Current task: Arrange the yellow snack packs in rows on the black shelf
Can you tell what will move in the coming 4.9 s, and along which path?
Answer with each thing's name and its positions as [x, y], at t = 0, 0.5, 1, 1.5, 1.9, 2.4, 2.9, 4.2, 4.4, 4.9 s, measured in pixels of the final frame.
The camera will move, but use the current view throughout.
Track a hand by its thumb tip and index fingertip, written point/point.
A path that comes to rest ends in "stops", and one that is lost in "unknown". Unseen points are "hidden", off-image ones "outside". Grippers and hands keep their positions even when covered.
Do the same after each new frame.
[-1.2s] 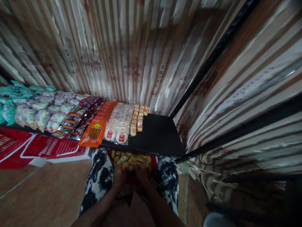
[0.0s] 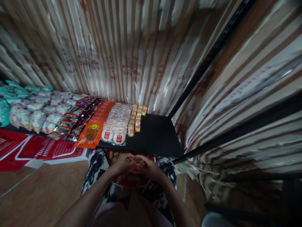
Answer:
yellow snack pack: [139, 162] [140, 148] [139, 130] stops
yellow snack pack: hidden hidden hidden hidden hidden hidden hidden [138, 148] [143, 146] [149, 139]
left hand: [134, 163]/[137, 160] [129, 146]/[131, 143] [138, 143]/[140, 138] [137, 141]/[139, 136] [136, 143]/[139, 140] unknown
right hand: [138, 167]/[135, 157] [142, 151]/[140, 149] [141, 135]/[140, 134] [140, 134]/[141, 134] [141, 134]/[141, 134] [131, 161]/[128, 160] [126, 164]/[122, 158] [143, 153]/[143, 147] [150, 150]/[149, 145] [151, 142]/[150, 141]

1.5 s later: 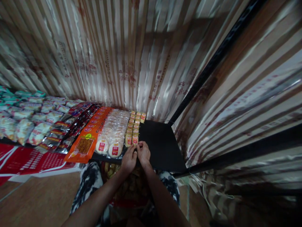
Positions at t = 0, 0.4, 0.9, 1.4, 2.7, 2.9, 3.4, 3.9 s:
yellow snack pack: hidden hidden hidden hidden [134, 163] [140, 160] [147, 152] [150, 131]
right hand: [138, 144]/[139, 144] [138, 144]/[139, 144] [127, 177]/[124, 175] [122, 178]/[119, 171] [141, 170]/[141, 161] [149, 166]/[147, 159] [150, 156]/[148, 153] [151, 132]/[152, 132]

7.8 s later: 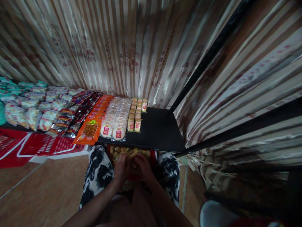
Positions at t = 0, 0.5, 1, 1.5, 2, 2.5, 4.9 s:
yellow snack pack: hidden [137, 150] [142, 148] [154, 136] [150, 115] [145, 111] [145, 110]
left hand: [127, 161]/[129, 156] [130, 153]/[133, 152] [138, 144]/[140, 146] [151, 138]/[150, 136] [155, 123]/[154, 119] [156, 114]/[155, 111] [126, 148]/[128, 147]
right hand: [135, 158]/[134, 155] [141, 153]/[144, 150] [149, 149]/[153, 141] [156, 138]/[154, 136] [152, 118]/[152, 116] [149, 114]/[147, 112] unknown

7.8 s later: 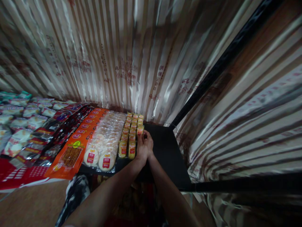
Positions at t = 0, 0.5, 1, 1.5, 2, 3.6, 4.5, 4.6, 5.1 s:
yellow snack pack: hidden hidden hidden hidden hidden hidden [122, 194] [123, 195] [129, 196]

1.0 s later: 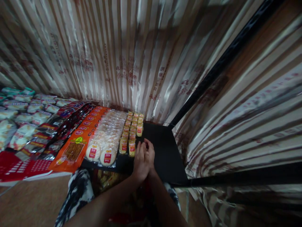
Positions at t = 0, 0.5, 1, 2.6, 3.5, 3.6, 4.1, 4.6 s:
yellow snack pack: hidden hidden hidden hidden [122, 187] [123, 188] [129, 188] [137, 176]
left hand: [147, 151]/[147, 144] [133, 162]/[133, 152] [132, 160]/[133, 152] [110, 182]/[111, 177] [116, 197]/[117, 187] [117, 197]/[119, 186] [123, 195]/[127, 195] [131, 177]/[136, 178]

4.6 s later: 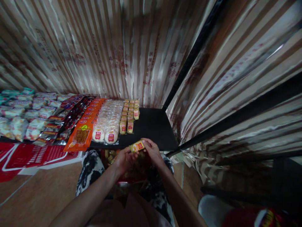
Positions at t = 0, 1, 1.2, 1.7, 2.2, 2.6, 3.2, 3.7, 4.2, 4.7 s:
yellow snack pack: [137, 146] [142, 127] [141, 121] [137, 117] stops
left hand: [132, 147]/[136, 147] [142, 129]/[139, 124] [143, 125]/[141, 121] unknown
right hand: [143, 141]/[141, 141] [143, 129]/[143, 128] [142, 123]/[142, 122] [140, 121]/[138, 118] [140, 122]/[138, 118] [139, 127]/[138, 122] [132, 157]/[127, 152] [106, 174]/[107, 167] [121, 164]/[121, 157] [131, 158]/[131, 152]

